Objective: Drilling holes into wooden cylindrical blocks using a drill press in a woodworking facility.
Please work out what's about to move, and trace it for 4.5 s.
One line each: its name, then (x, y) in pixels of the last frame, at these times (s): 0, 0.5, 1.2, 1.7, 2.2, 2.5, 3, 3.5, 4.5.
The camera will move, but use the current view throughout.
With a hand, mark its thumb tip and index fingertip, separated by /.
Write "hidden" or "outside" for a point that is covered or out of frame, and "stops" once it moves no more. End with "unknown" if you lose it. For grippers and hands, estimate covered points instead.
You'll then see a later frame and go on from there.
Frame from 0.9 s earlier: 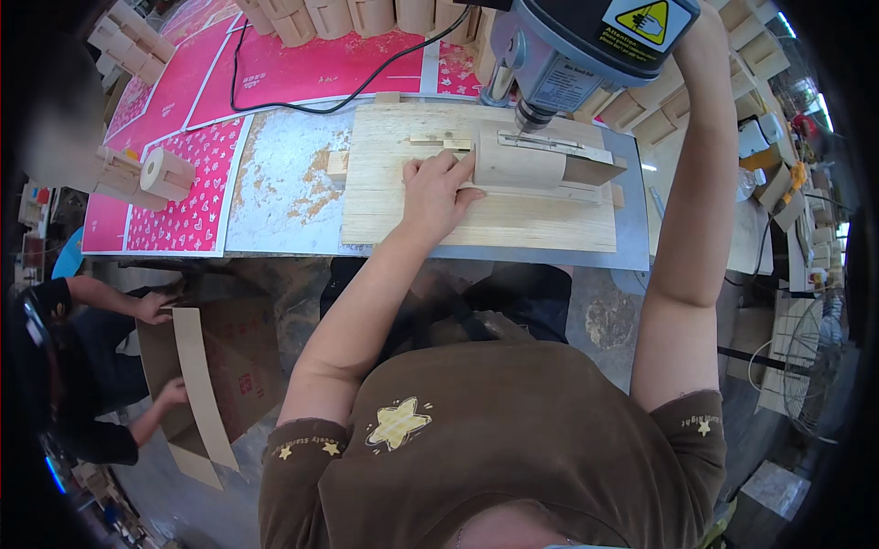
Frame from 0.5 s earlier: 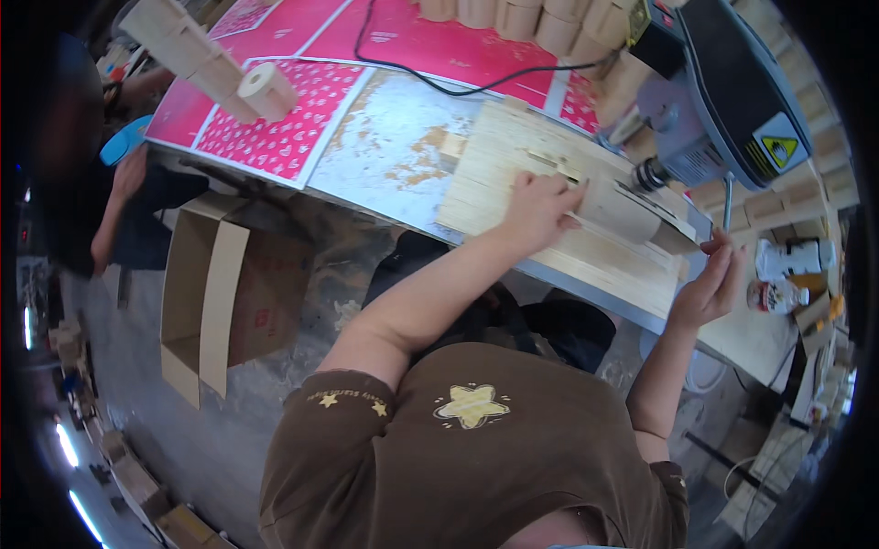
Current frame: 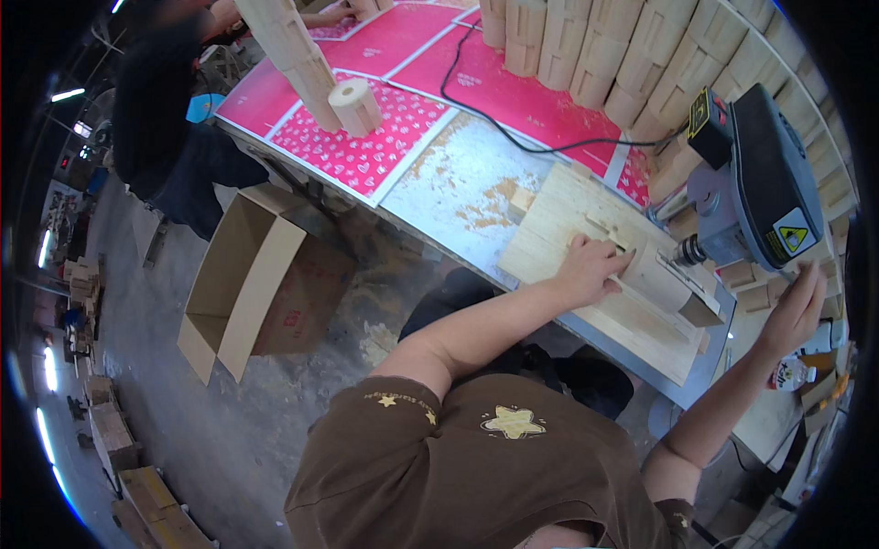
wooden cylindrical block: (655, 280) (657, 280) (579, 279) (639, 292) (628, 259) (633, 258) (631, 260) (642, 266) (650, 271)
wooden jig with metal guide: (699, 309) (694, 307) (649, 317) (675, 321) (673, 294) (678, 297) (678, 298) (686, 303) (692, 307)
drill press feed lever: (780, 272) (768, 262) (751, 248) (751, 248) (751, 248) (754, 250) (746, 281) (788, 256) (759, 276)
left hand: (612, 291)/(627, 258) (622, 294)/(625, 265) (573, 245)/(554, 260) (605, 319)/(612, 274) (587, 277)/(600, 238) (590, 277)/(604, 237) (589, 278)/(606, 239) (599, 283)/(614, 245) (612, 288)/(627, 251)
right hand: (803, 267)/(796, 257) (711, 302)/(720, 283) (667, 333)/(685, 317) (674, 324)/(692, 308) (709, 286)/(725, 271) (820, 200)/(813, 193) (729, 306)/(722, 302) (815, 234)/(804, 233) (784, 292)/(771, 286)

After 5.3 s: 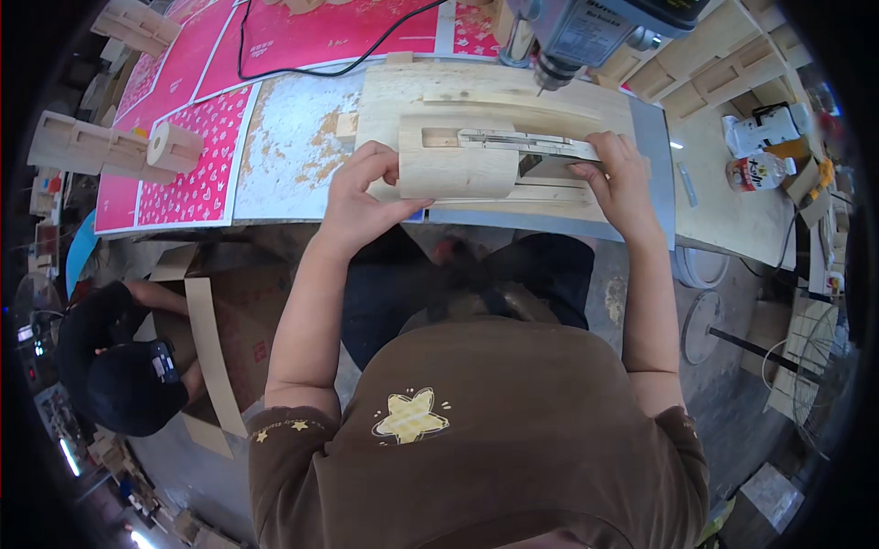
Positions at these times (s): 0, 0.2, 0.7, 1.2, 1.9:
wooden cylindrical block: (457, 156) (374, 182) (439, 175) (518, 130) (501, 118)
wooden jig with metal guide: (549, 161) (545, 176) (551, 180) (587, 146) (580, 135)
left hand: (423, 195)/(412, 166) (349, 214)/(331, 191) (410, 150)/(408, 176) (486, 182)/(468, 124) (463, 160)/(454, 114)
right hand: (579, 163)/(588, 142) (594, 183)/(602, 162) (591, 184)/(599, 161) (594, 150)/(604, 123) unknown

